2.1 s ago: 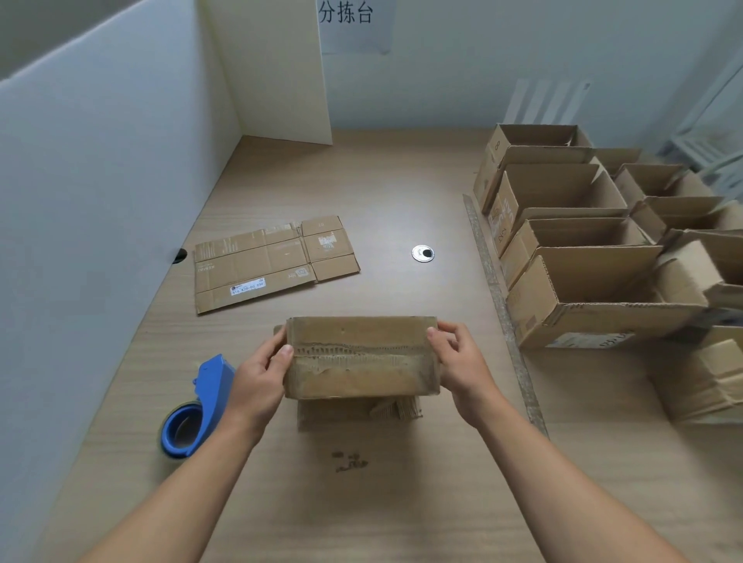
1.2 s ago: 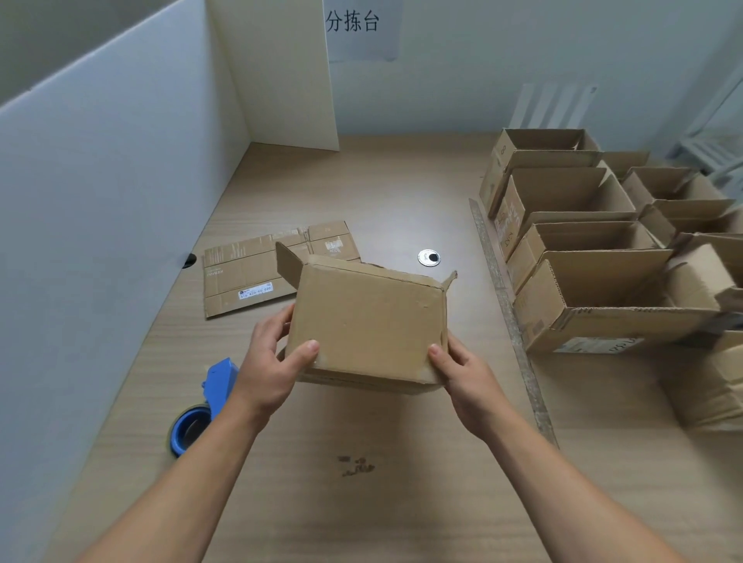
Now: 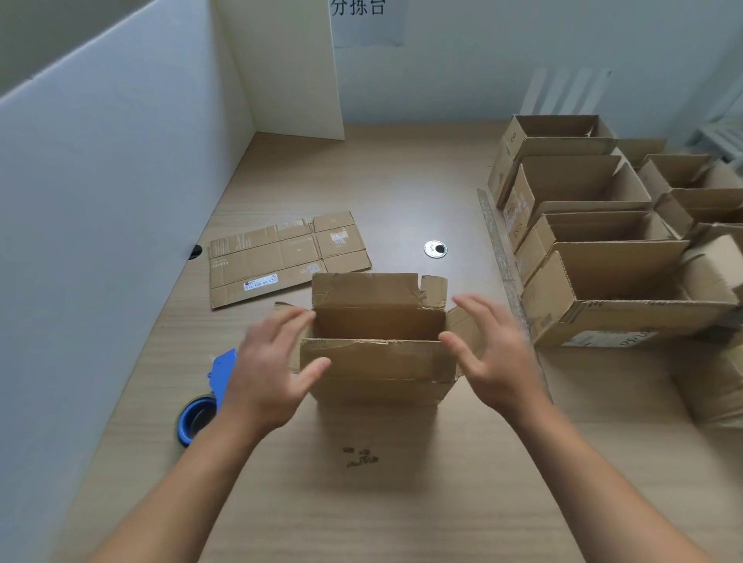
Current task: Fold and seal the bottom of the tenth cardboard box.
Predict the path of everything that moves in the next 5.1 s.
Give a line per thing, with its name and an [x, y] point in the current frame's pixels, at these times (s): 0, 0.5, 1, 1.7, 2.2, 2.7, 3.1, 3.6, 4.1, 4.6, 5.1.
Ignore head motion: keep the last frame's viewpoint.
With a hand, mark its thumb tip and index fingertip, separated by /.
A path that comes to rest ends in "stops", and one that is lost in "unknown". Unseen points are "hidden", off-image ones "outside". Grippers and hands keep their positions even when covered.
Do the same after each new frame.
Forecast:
left hand: [326, 355]/[307, 309] [329, 383]/[325, 375] [296, 384]/[281, 348] [314, 340]/[306, 301] [328, 320]/[297, 270] [331, 295]/[332, 285] [333, 300]/[329, 276] [299, 291]/[292, 271] [304, 353]/[298, 322] [302, 329]/[296, 310] [310, 319]/[310, 295]
right hand: [445, 331]/[451, 296] [411, 379]/[402, 339] [459, 363]/[474, 318] [441, 296]/[429, 288] [431, 295]/[420, 295] [440, 289]/[428, 302] [448, 274]/[425, 289] [503, 298]/[471, 308] [461, 357]/[449, 331] [461, 362]/[450, 331] [457, 366]/[446, 334]

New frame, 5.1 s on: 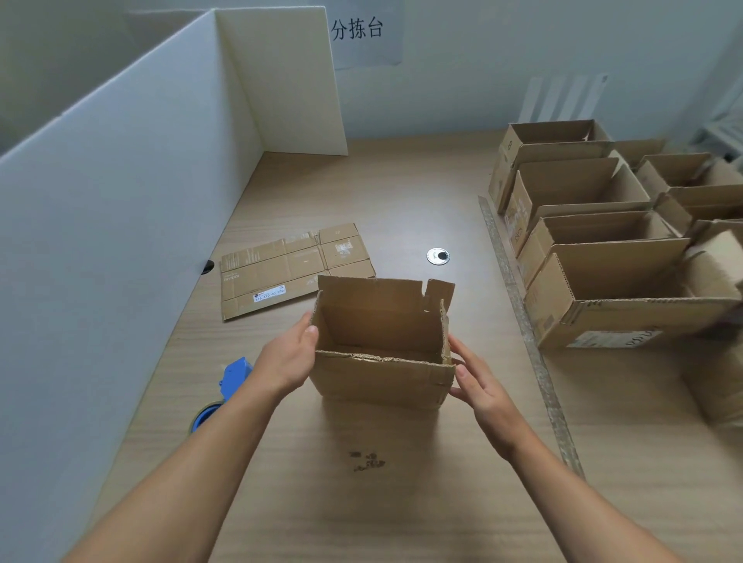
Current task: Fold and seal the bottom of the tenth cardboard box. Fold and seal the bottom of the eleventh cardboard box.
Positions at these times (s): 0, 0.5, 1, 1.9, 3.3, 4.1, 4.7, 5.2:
brown cardboard box with notched flap: [382, 346] [389, 343] [379, 333] [408, 356] [628, 394] [631, 375] [620, 349] [633, 356]
left hand: [313, 325]/[314, 303] [325, 337]/[325, 319] [333, 374]/[323, 345] [347, 365]/[350, 327] [561, 414]/[539, 374] [648, 429]/[622, 379] [633, 415]/[593, 364] [538, 410]/[518, 376]
right hand: [456, 367]/[446, 337] [453, 379]/[459, 333] [419, 372]/[440, 323] [430, 393]/[491, 343] [733, 454]/outside [711, 432]/outside [690, 396]/[729, 378] [644, 432]/[634, 416]

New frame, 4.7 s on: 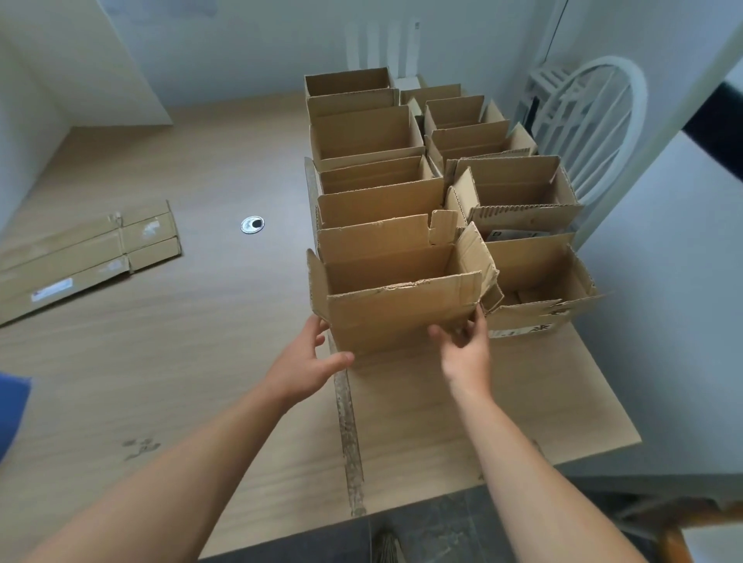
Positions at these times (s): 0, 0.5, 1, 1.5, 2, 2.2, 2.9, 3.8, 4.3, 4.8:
brown cardboard box with white labels: [84, 260] [84, 260] [84, 260] [84, 260] [79, 258] [86, 259] [82, 263] [68, 367] [90, 381] [112, 367]
left hand: [354, 352]/[335, 310] [256, 365]/[250, 334] [25, 339]/[27, 318] outside [10, 283]/[11, 279] [16, 280]/outside [9, 264]/outside outside [10, 399]/outside [24, 375]/[22, 352]
right hand: [423, 325]/[467, 302] [343, 366]/[352, 353] [101, 309]/[126, 292] [76, 261]/[102, 254] [124, 234]/[141, 236] [134, 234]/[150, 227] [122, 222]/[174, 226] [95, 389]/[130, 346] [151, 362]/[178, 295] [172, 342]/[178, 306]

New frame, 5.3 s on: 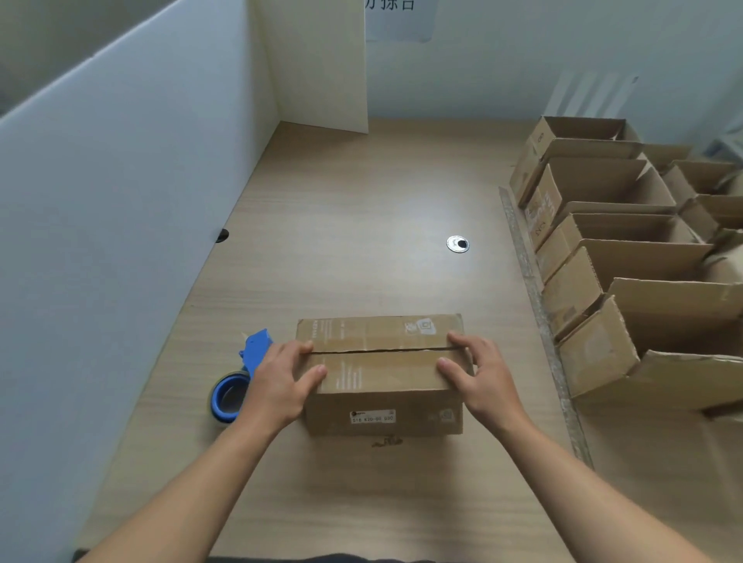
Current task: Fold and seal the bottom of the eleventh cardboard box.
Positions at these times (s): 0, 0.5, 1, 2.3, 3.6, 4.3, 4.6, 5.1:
brown cardboard box with white labels: [383, 371] [418, 369] [395, 393] [382, 391] [387, 396] [409, 399] stops
blue tape dispenser: [240, 377] [240, 377] [240, 377] [249, 368] [323, 368] [357, 376] [359, 382] [376, 382]
left hand: [323, 363]/[311, 343] [362, 386]/[350, 363] [341, 379]/[329, 359] [278, 382]/[257, 342] [309, 394]/[336, 350] [362, 387]/[387, 373] [360, 394]/[386, 385] [365, 406]/[402, 359]
right hand: [441, 362]/[447, 338] [480, 363]/[489, 330] [452, 389]/[456, 368] [392, 388]/[388, 361] [394, 374]/[388, 346] [411, 368]/[408, 368] [412, 375]/[403, 343] [423, 368]/[420, 372]

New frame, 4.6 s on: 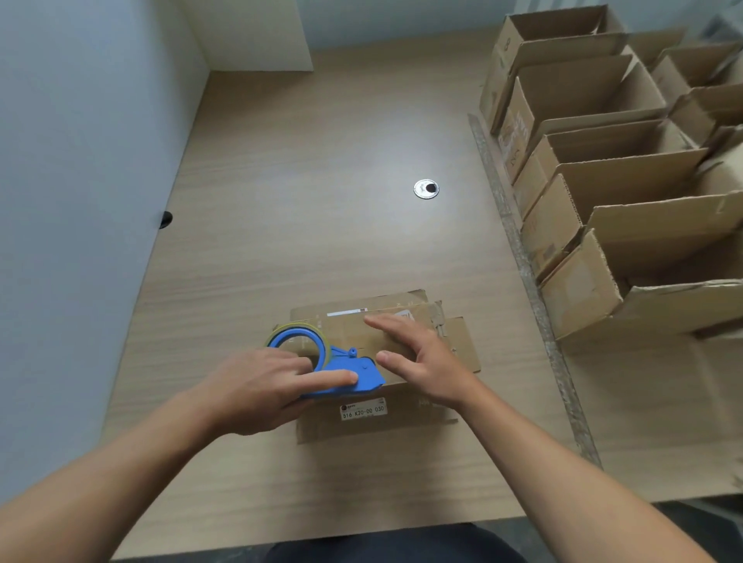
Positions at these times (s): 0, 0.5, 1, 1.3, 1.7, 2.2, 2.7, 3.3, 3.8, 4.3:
brown cardboard box with white labels: [374, 369] [374, 369] [374, 369] [374, 369] [374, 369] [388, 376] [389, 380] [376, 369] [355, 367] [347, 361]
blue tape dispenser: [325, 363] [343, 363] [336, 363] [361, 364] [368, 358] [367, 357] [366, 356] [281, 356] [206, 356] [198, 352]
left hand: [318, 384]/[349, 366] [324, 396]/[356, 341] [335, 364]/[366, 321] [364, 364]/[391, 322] [374, 357]/[395, 323] [373, 355]/[394, 319] [369, 355]/[393, 323] [281, 359]/[324, 327] [211, 358]/[257, 326] [204, 358]/[243, 335]
right hand: [376, 351]/[363, 317] [391, 340]/[386, 345] [428, 330]/[428, 331] [474, 339]/[471, 341] [494, 335]/[492, 347] [465, 339]/[476, 346] [431, 381]/[419, 324] [427, 373]/[409, 335] [422, 376]/[407, 337] [419, 373]/[406, 335]

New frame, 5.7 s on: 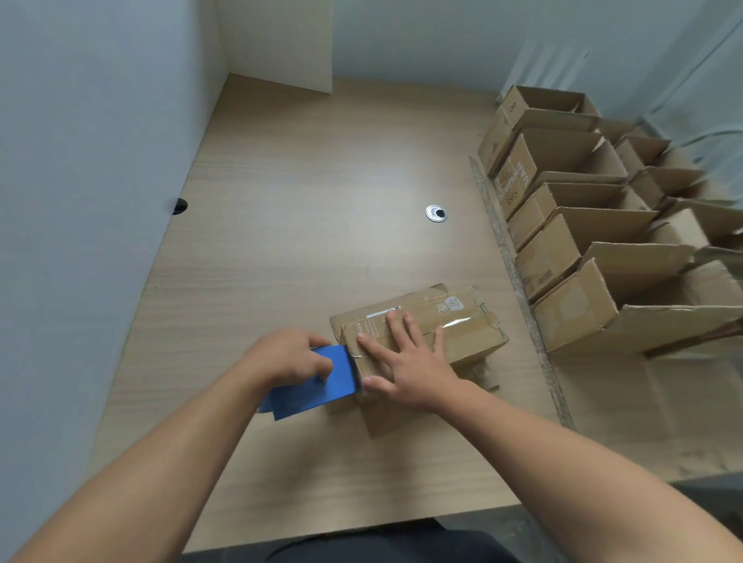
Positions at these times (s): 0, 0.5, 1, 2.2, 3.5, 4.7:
brown cardboard box with white labels: [420, 348] [419, 351] [380, 333] [376, 331] [374, 327] [370, 318]
blue tape dispenser: [309, 382] [283, 384] [263, 377] [322, 408] [299, 372] [298, 369]
left hand: [323, 370]/[337, 353] [284, 377]/[297, 334] [259, 400]/[269, 337] [298, 425]/[336, 369] [311, 367]/[335, 350] [307, 364]/[334, 341]
right hand: [363, 376]/[360, 331] [367, 383]/[361, 341] [363, 386]/[348, 357] [404, 364]/[408, 380] [408, 369]/[405, 383] [380, 372]/[364, 336]

